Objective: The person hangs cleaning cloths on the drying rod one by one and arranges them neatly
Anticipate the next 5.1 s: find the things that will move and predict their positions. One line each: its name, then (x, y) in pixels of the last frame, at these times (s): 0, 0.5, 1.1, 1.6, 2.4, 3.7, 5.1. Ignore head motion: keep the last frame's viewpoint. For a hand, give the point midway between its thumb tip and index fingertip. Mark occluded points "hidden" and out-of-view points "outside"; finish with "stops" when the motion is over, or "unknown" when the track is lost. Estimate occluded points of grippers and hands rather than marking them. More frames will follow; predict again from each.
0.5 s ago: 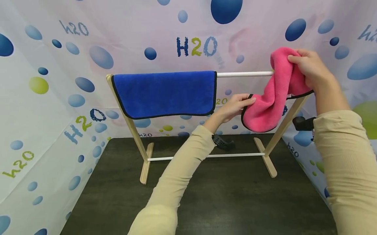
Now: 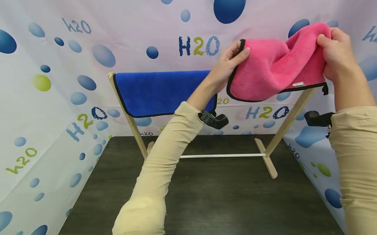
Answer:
pink cleaning cloth: (277, 65) (278, 81) (273, 97) (273, 99) (270, 95) stops
left hand: (251, 52) (237, 59) (233, 86) (231, 87) (226, 79) (219, 84) (220, 91)

